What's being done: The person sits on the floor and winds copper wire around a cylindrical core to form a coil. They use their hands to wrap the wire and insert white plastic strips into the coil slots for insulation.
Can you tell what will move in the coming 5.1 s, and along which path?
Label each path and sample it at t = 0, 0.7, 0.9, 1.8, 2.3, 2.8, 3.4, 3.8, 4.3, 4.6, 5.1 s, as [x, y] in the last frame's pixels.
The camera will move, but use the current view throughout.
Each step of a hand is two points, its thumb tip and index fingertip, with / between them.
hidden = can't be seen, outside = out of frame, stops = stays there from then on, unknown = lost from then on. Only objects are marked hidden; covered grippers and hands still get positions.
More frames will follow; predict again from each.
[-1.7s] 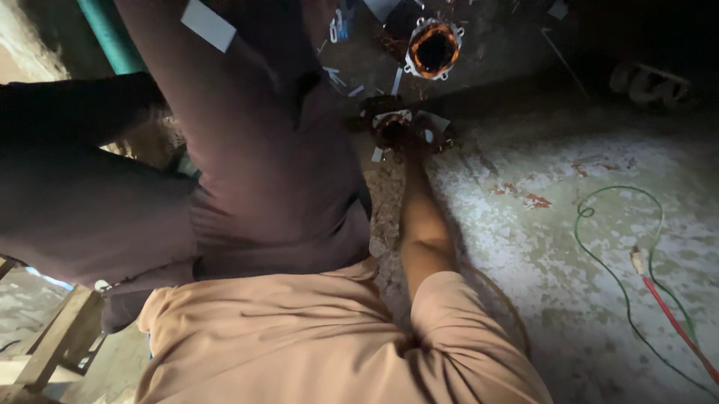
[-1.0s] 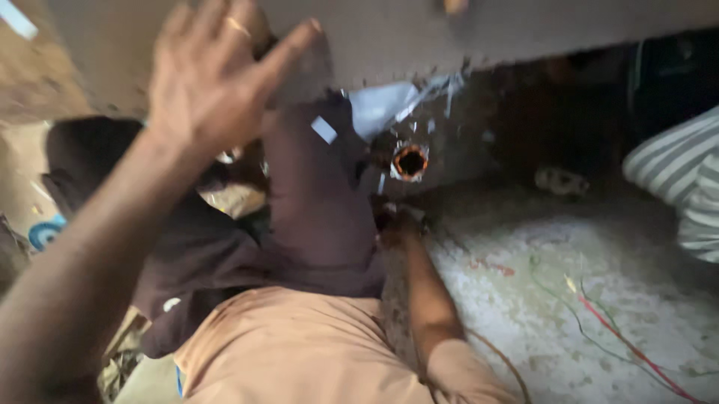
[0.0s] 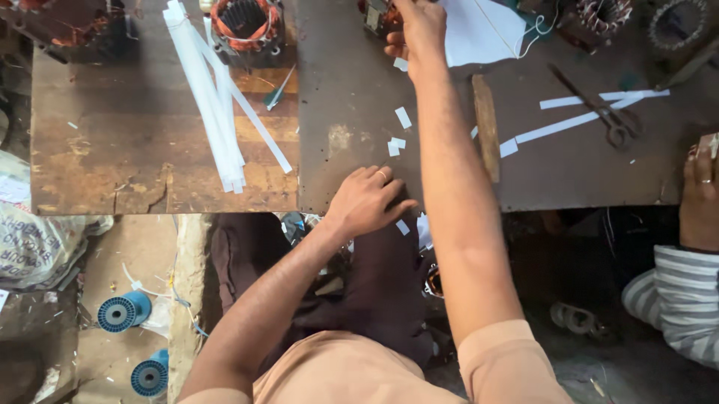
stator with bright orange copper windings: [382, 16] [390, 87] [404, 65] outside outside outside hidden hidden hidden hidden hidden
stator with dark red copper windings: [595, 20] [595, 20] [595, 20] hidden hidden hidden [297, 111] [310, 122] [320, 126] [319, 121] [304, 123]
left hand: [412, 207]/[396, 192] [412, 177]/[390, 171] [421, 179]/[401, 173] [394, 123]/[379, 116] [398, 116]/[383, 110] [391, 120]/[372, 118] [334, 173]/[326, 149] [334, 160]/[331, 134] [333, 160]/[329, 136] [333, 152]/[329, 129] [325, 162]/[321, 138]
right hand: outside/[396, 10] [394, 132]/[397, 99] [415, 88]/[421, 62] outside outside outside [359, 159]/[342, 117] [347, 158]/[346, 133] [346, 165]/[349, 133] [349, 168]/[340, 139] [350, 157]/[336, 131]

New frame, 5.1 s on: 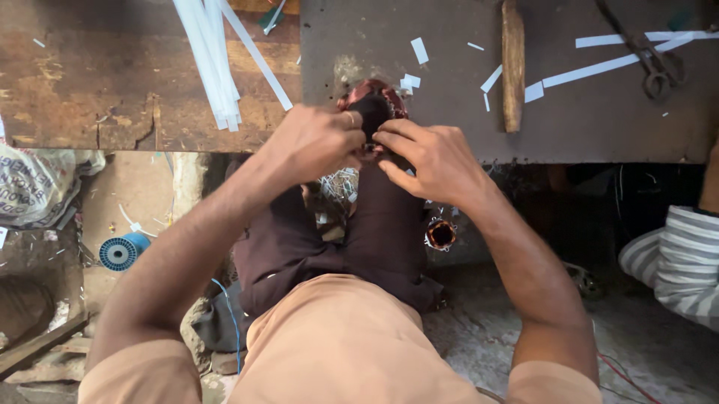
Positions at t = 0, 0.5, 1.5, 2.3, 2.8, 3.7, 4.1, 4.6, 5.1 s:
right hand: [385, 163]/[378, 134] [372, 161]/[382, 140] [379, 167]/[381, 131] [365, 157]/[376, 136] [402, 156]/[375, 130] [369, 165]/[371, 146] [403, 155]/[384, 138] [370, 164]/[376, 139] [388, 155]/[385, 140]

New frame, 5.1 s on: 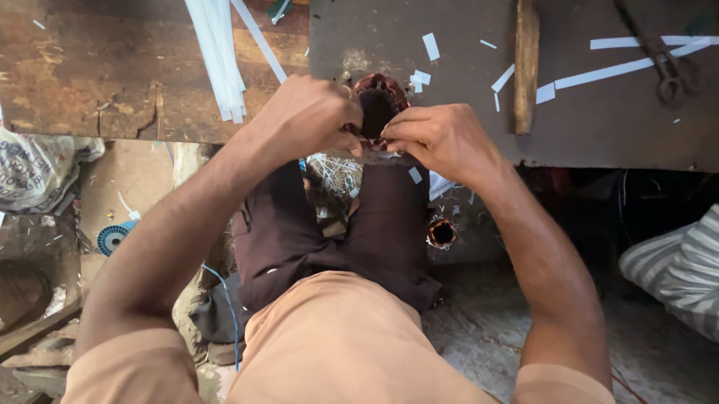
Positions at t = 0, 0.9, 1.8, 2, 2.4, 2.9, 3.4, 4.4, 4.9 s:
stator with dark red copper windings: [375, 111] [378, 115] [390, 115] stops
left hand: [358, 157]/[358, 124] [372, 86]/[353, 77] [438, 105]/[445, 77] [440, 106]/[448, 101] outside/[375, 6] [414, 82]/[417, 77] outside [402, 177]/[388, 150] [413, 172]/[412, 161]
right hand: [392, 150]/[389, 134] [420, 75]/[424, 74] [470, 103]/[479, 97] [486, 98]/[490, 91] [415, 96]/[424, 94] [465, 104]/[461, 102] [412, 128]/[416, 108] [409, 138]/[415, 139] [415, 144]/[422, 138]

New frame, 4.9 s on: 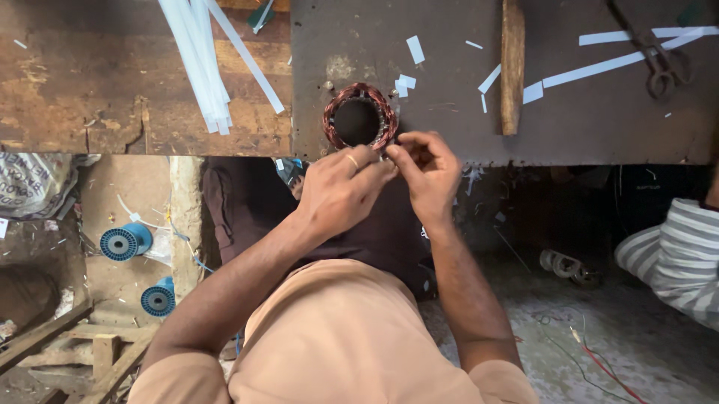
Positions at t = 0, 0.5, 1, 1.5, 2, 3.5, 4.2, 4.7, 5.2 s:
left hand: [389, 178]/[388, 167] [381, 198]/[381, 188] [369, 149]/[371, 130] [378, 159]/[390, 110] [381, 161]/[389, 113] [389, 149]/[384, 109] [372, 149]/[374, 108] [355, 191]/[372, 176] [298, 173]/[297, 170]
right hand: [394, 149]/[401, 142] [389, 140]/[393, 118] [393, 153]/[394, 146] [396, 148]/[403, 134] [392, 138]/[398, 132] [406, 145]/[404, 131] [398, 166]/[401, 158] [403, 185]/[405, 163] [354, 190]/[358, 179]

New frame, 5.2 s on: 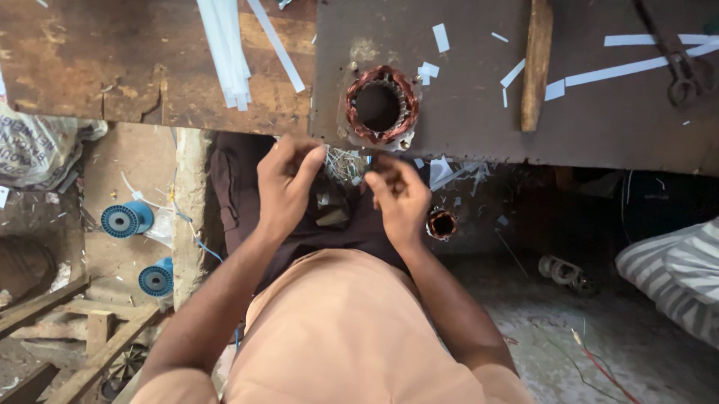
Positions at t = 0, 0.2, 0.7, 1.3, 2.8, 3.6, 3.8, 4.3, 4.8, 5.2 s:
stator with dark red copper windings: [381, 107] [382, 106] [378, 108] [377, 105] [377, 105] [382, 104] [385, 99] [383, 88] [384, 83] [382, 88]
left hand: [321, 152]/[319, 149] [347, 128]/[332, 124] [357, 123]/[337, 105] [328, 145]/[320, 136] [362, 90]/[350, 40] [420, 145]/[400, 124] [412, 145]/[405, 121] [399, 125]/[386, 117] [396, 127]/[393, 105] [414, 178]/[430, 158]
right hand: [374, 175]/[378, 163] [373, 159]/[371, 157] [377, 197]/[380, 199] [340, 141]/[345, 117] [396, 107]/[444, 50] [431, 111]/[427, 91] [431, 123]/[433, 116] [475, 120]/[460, 127] [415, 213]/[413, 217] [474, 165]/[458, 170]

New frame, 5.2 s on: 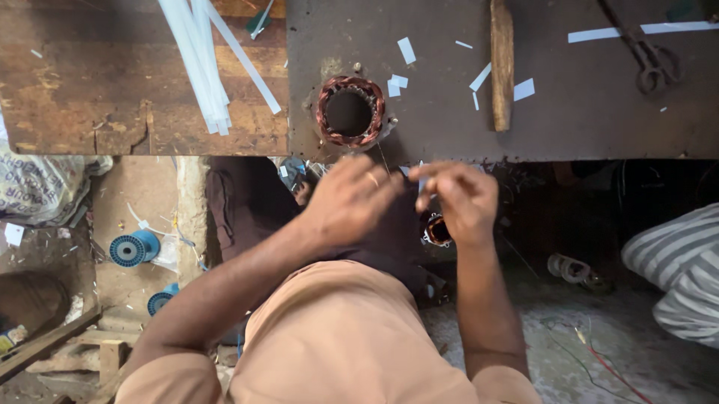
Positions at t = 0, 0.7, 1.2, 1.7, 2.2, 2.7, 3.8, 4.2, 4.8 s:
stator with dark red copper windings: [349, 112] [351, 112] [344, 111] [343, 111] [349, 117] [349, 117] [349, 117] [342, 107] [339, 101]
left hand: [389, 195]/[402, 174] [387, 139]/[370, 130] [362, 148]/[348, 131] [361, 146]/[343, 140] [391, 256]/[404, 240] [384, 71]/[372, 38] [376, 45]/[369, 42] [376, 149]/[387, 88] [360, 153]/[353, 102]
right hand: [446, 178]/[432, 184] [417, 110]/[410, 105] [462, 105]/[451, 105] [444, 161]/[436, 158] [411, 137]/[411, 121] [424, 106]/[418, 105] [421, 127]/[418, 112] [396, 111]/[391, 107] [460, 132]/[455, 132]

